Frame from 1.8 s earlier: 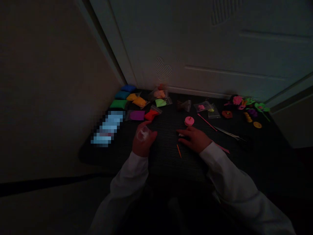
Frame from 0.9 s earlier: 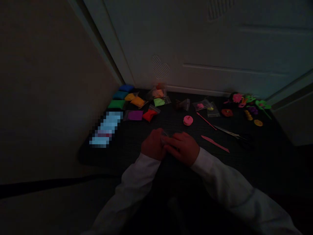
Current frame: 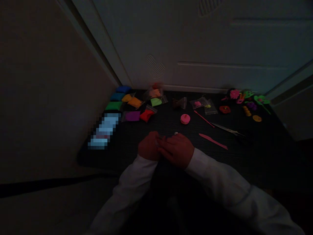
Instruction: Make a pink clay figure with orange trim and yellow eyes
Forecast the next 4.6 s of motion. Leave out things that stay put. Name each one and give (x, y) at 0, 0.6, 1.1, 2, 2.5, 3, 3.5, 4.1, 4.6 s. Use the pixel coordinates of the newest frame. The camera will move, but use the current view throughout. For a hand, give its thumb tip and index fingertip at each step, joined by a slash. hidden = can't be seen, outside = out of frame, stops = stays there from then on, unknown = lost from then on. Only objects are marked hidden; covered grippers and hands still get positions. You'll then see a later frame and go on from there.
clear bag of white clay: (159, 140) (161, 140) (159, 140) (162, 144) (162, 145) (161, 144) (161, 141) (135, 134) (134, 133)
small white clay piece: (176, 133) (176, 133) (176, 133) hidden hidden hidden hidden (177, 134) (183, 137)
left hand: (163, 136)/(158, 138) (159, 139)/(160, 139) (160, 138)/(157, 130) (161, 139)/(162, 138) (163, 141)/(164, 140) (158, 137)/(163, 137) (158, 136)/(158, 136) (130, 127)/(126, 125) (140, 133)/(137, 124)
right hand: (160, 152)/(156, 142) (159, 153)/(156, 145) (161, 150)/(161, 147) (168, 141)/(166, 140) (167, 141)/(166, 140) (165, 141)/(173, 142) (170, 137)/(170, 137) (179, 137)/(175, 131) (180, 129)/(182, 135)

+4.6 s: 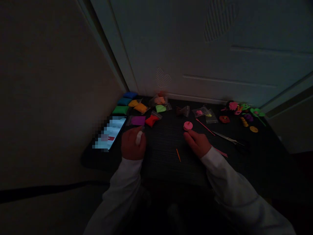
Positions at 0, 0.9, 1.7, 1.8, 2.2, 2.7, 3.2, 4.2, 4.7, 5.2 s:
small white clay piece: (186, 143) (196, 148) (193, 143) (193, 142) (191, 140) stops
left hand: (146, 136)/(144, 128) (177, 150)/(178, 149) (171, 147)/(173, 144) (166, 144)/(168, 141) (162, 142)/(164, 139) stops
right hand: (184, 135)/(185, 141) (195, 151)/(197, 148) (186, 143)/(189, 145) (182, 144)/(187, 147) (173, 149)/(176, 151) (173, 146)/(177, 148) (181, 168)/(180, 149) (176, 170)/(177, 150) (174, 174)/(175, 153) (181, 165)/(182, 146)

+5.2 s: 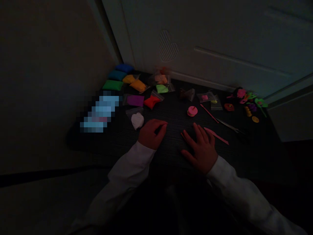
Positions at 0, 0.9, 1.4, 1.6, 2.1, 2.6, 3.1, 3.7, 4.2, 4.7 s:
right hand: (183, 150)/(185, 132) (178, 154)/(179, 134) (177, 153)/(179, 134) (181, 148)/(183, 131) (186, 158)/(184, 138) unknown

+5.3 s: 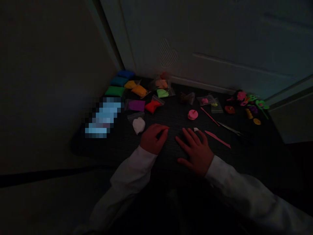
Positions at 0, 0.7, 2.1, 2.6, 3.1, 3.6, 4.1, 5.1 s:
left hand: (168, 131)/(170, 128) (168, 131)/(170, 128) (175, 151)/(180, 142) (183, 157)/(183, 146) (186, 159)/(183, 145) (187, 158)/(183, 143) (187, 158)/(182, 142) (182, 159)/(177, 142)
right hand: (180, 157)/(179, 136) (180, 157)/(179, 137) (185, 162)/(186, 145) (196, 155)/(196, 140) (199, 153)/(200, 140) stops

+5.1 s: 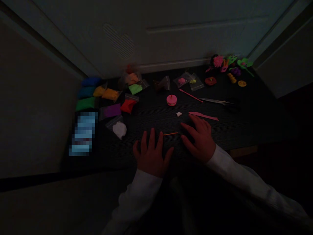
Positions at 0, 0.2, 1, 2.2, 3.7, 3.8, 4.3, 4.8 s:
thin orange clay strip: (169, 134) (169, 136) (167, 142) (168, 135) stops
left hand: (171, 148)/(162, 133) (171, 150)/(162, 135) (168, 154)/(159, 139) (171, 150)/(164, 135) (174, 150)/(167, 133) (176, 150)/(168, 134) (177, 151)/(169, 135) (177, 152)/(170, 136)

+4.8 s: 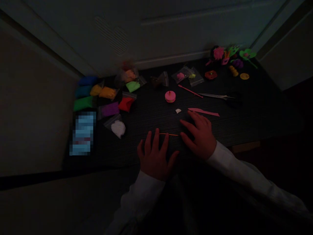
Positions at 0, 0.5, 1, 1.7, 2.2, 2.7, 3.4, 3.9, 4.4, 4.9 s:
left hand: (176, 150)/(168, 134) (178, 149)/(169, 133) (179, 149)/(170, 132) (174, 146)/(166, 130) (169, 145)/(160, 130) (164, 136)/(162, 124) (163, 133)/(164, 131) (174, 144)/(173, 132) (177, 146)/(173, 132) (179, 146)/(173, 131)

